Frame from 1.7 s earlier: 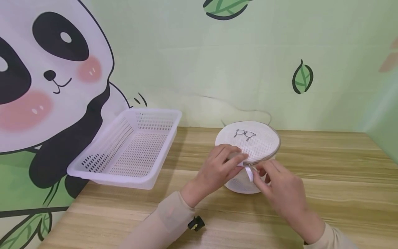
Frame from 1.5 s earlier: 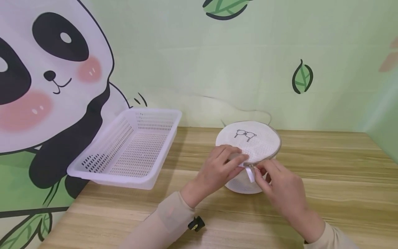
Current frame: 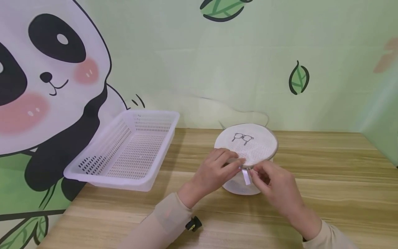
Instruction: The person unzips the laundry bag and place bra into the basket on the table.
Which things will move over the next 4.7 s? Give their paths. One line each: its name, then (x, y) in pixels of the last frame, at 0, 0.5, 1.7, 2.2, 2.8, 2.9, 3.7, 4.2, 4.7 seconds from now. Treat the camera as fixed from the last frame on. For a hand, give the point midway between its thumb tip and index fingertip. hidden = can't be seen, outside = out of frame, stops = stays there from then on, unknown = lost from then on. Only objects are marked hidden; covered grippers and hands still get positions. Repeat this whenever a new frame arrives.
left hand: (237, 161) (235, 161) (234, 160) (234, 159) (234, 159) (233, 159) (230, 156) stops
right hand: (246, 170) (247, 170) (250, 168) (252, 167) (253, 167) (254, 167) (257, 164) (258, 163) (260, 162)

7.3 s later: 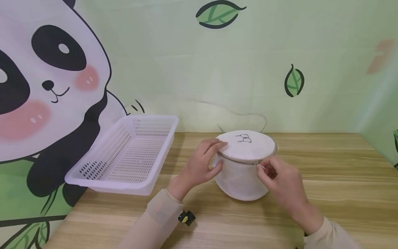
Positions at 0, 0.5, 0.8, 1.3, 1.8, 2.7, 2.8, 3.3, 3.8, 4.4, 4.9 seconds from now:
left hand: (220, 150) (228, 156) (232, 157) (238, 159) (243, 162) (240, 160) stops

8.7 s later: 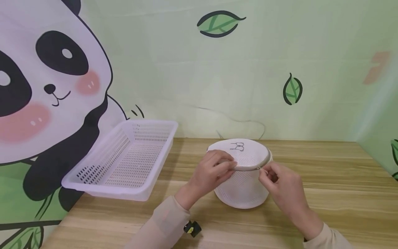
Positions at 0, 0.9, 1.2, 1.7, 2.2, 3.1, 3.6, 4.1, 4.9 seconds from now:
left hand: (230, 165) (226, 162) (226, 162) (225, 161) (224, 159) (222, 158) (220, 157) (218, 155) (216, 154)

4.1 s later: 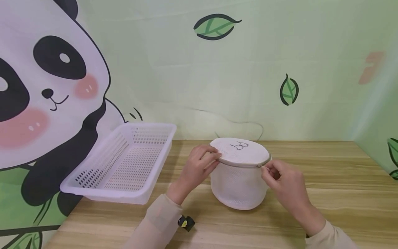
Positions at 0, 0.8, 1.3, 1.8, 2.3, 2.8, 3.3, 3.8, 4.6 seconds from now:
left hand: (217, 156) (215, 155) (219, 158) (230, 165) (236, 168) (237, 170) (235, 170) (234, 170) (232, 169)
right hand: (258, 168) (250, 172) (248, 174) (247, 175) (245, 176) (245, 177) (244, 178) (245, 178) (247, 176)

